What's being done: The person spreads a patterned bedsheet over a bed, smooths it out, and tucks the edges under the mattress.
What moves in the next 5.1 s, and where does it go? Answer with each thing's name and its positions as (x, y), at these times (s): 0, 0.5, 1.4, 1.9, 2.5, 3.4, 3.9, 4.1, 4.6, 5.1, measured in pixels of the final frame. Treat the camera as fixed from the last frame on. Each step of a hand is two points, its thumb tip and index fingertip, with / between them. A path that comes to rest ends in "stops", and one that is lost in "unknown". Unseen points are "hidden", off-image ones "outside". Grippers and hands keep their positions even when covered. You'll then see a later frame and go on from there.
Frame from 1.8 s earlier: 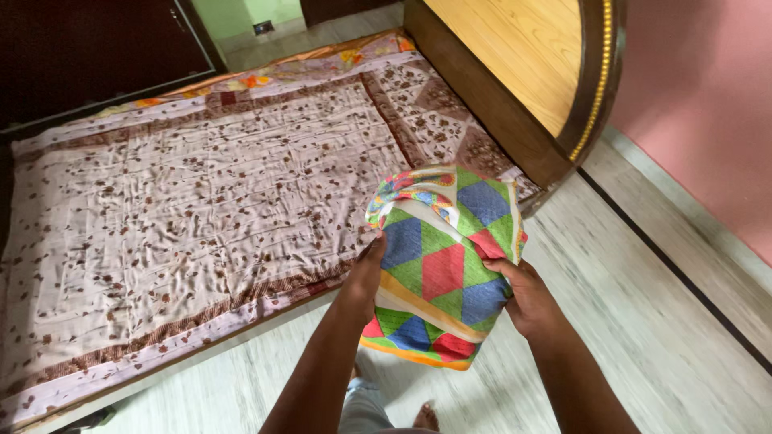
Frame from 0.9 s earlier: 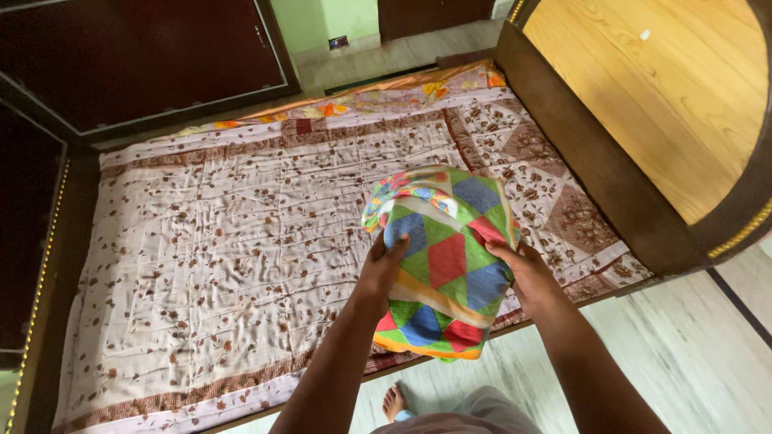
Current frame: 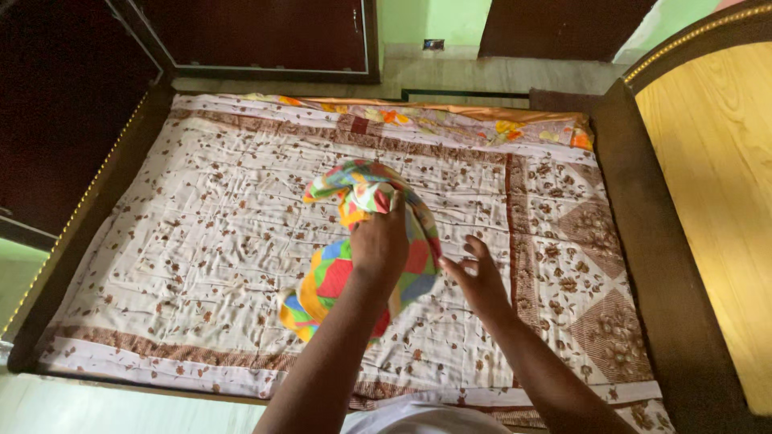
colorful elephant-print bedsheet: (362, 251) (370, 237) (364, 240) (379, 237) (392, 268) (404, 268) (381, 230) (372, 256) (410, 253) (393, 278)
left hand: (395, 226)/(395, 194) (392, 209)/(400, 185) (414, 217)/(385, 152) (342, 166)/(353, 154) (395, 234)/(396, 221) (408, 246)/(407, 204) (318, 136)/(311, 129) (402, 145)/(400, 129) (388, 141)/(391, 127) (420, 193)/(399, 175)
right hand: (441, 259)/(467, 234) (390, 243)/(400, 217) (433, 193)/(419, 195) (453, 192)/(458, 201) (482, 193)/(485, 202) (484, 212)/(464, 181) (590, 224)/(596, 214) (518, 226)/(548, 165) (493, 209)/(497, 192) (448, 218)/(435, 211)

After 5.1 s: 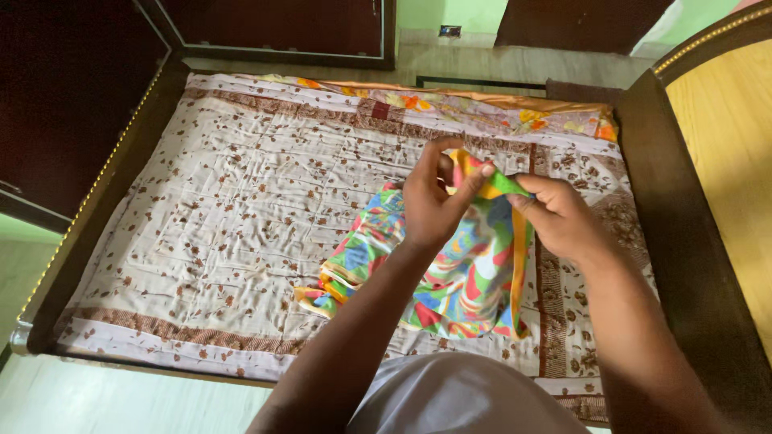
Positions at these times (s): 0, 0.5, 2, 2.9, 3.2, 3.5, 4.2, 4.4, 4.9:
colorful elephant-print bedsheet: (449, 260) (460, 269) (468, 221) (426, 244) (453, 232) (449, 234) (427, 250) (430, 256) (437, 239)
left hand: (485, 172)/(459, 153) (464, 291)/(467, 250) (418, 194)/(427, 175) (450, 199)/(460, 158) (450, 254)/(450, 153) (436, 262)/(433, 256) (461, 169)/(447, 158) (445, 223)/(447, 168) (412, 198)/(406, 187)
right hand: (508, 199)/(493, 192) (646, 193)/(633, 188) (639, 148)/(628, 126) (511, 186)/(511, 177) (532, 150)/(532, 172) (556, 141)/(547, 153) (482, 201)/(475, 186) (489, 185)/(487, 173) (540, 170)/(545, 154)

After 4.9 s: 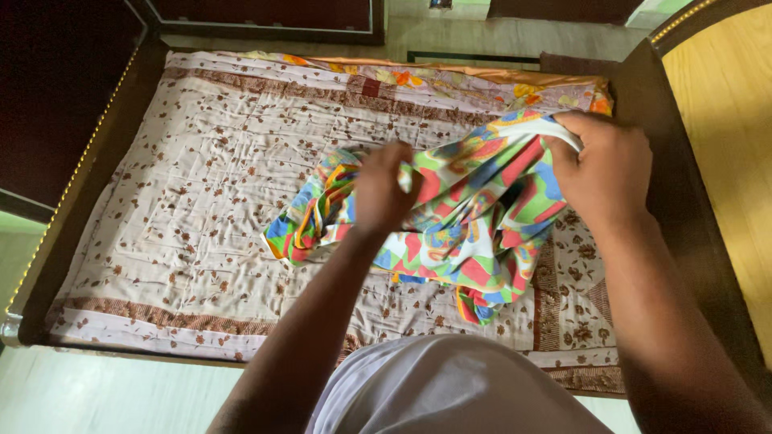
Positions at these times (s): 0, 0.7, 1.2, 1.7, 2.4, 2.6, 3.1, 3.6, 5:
colorful elephant-print bedsheet: (440, 215) (447, 193) (421, 231) (445, 216) (448, 225) (469, 216) (474, 209) (483, 201) (465, 240)
left hand: (414, 173)/(407, 161) (441, 214)/(451, 217) (482, 189)/(449, 119) (394, 151)/(400, 144) (434, 133)/(439, 129) (452, 152)/(442, 140) (344, 120)/(344, 120) (379, 168)/(364, 146) (445, 140)/(443, 145)
right hand: (547, 141)/(552, 124) (534, 162)/(559, 117) (520, 132)/(508, 138) (636, 101)/(636, 94) (527, 187)/(551, 144) (604, 146)/(608, 129) (631, 160)/(636, 145) (653, 120)/(709, 60) (518, 205)/(567, 111)

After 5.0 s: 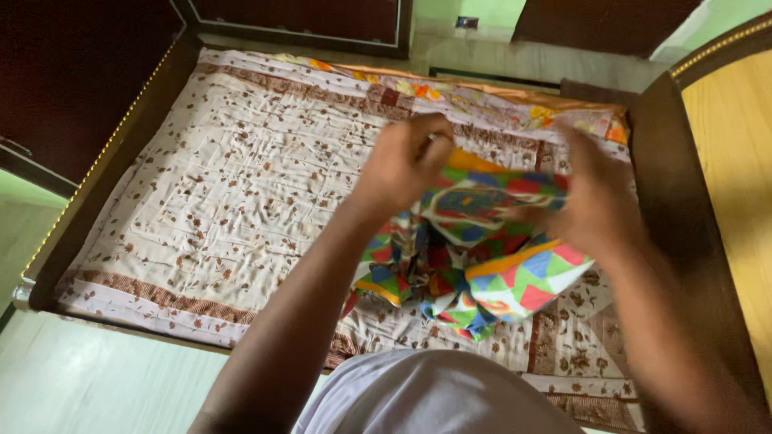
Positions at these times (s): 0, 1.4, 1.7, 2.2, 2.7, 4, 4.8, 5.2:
colorful elephant-print bedsheet: (458, 241) (364, 277) (325, 238) (317, 268) (256, 258) outside outside outside
left hand: (447, 143)/(445, 148) (314, 230)/(302, 210) (223, 217)/(222, 208) (252, 209)/(258, 212) (172, 204)/(182, 202) outside outside outside
right hand: (514, 213)/(564, 124) (380, 214)/(359, 196) (380, 152)/(372, 128) (214, 268)/(232, 210) (158, 240)/(157, 191) outside outside outside

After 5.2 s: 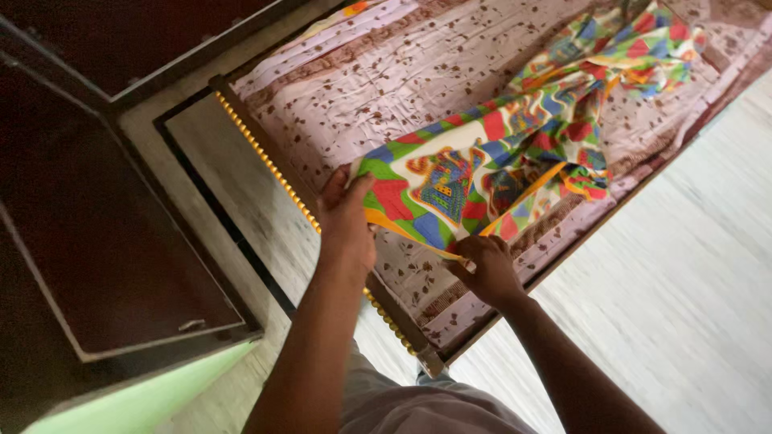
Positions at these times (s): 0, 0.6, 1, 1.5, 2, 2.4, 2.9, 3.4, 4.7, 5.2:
colorful elephant-print bedsheet: (537, 135) (443, 139) (437, 99) (416, 82) (368, 24) outside (334, 23) (345, 18) (335, 33) (377, 91)
left hand: (366, 178)/(360, 167) (285, 125)/(286, 118) (318, 235)/(347, 193) (250, 96)/(247, 83) outside (235, 86)/(268, 44) (215, 44)/(230, 35) (251, 26)/outside (261, 139)/(293, 73) (348, 150)/(354, 147)
right hand: (447, 264)/(453, 254) (348, 266)/(368, 267) (323, 221)/(333, 204) (379, 197)/(381, 182) (404, 154)/(408, 154) (249, 62)/(261, 71) (321, 152)/(329, 141) (384, 163)/(381, 175) (360, 183)/(374, 165) (402, 266)/(413, 245)

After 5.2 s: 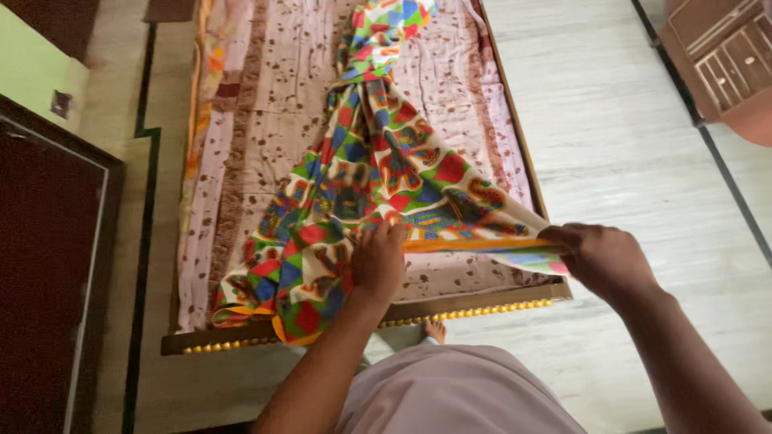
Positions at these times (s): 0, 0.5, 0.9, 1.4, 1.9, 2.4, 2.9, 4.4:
colorful elephant-print bedsheet: (374, 181) (444, 159) (423, 194) (417, 207) (415, 208) (416, 212) (399, 217) (365, 218)
left hand: (400, 241)/(400, 234) (470, 215)/(488, 194) (448, 270)/(456, 257) (453, 296)/(442, 290) (483, 292)/(472, 277) (475, 283)/(470, 271) (387, 305)/(382, 284) (366, 298)/(353, 257)
right hand: (560, 253)/(542, 234) (705, 221)/(687, 201) (593, 278)/(582, 265) (565, 288)/(563, 276) (504, 289)/(509, 282) (479, 281)/(481, 268) (406, 292)/(401, 275) (362, 276)/(367, 272)

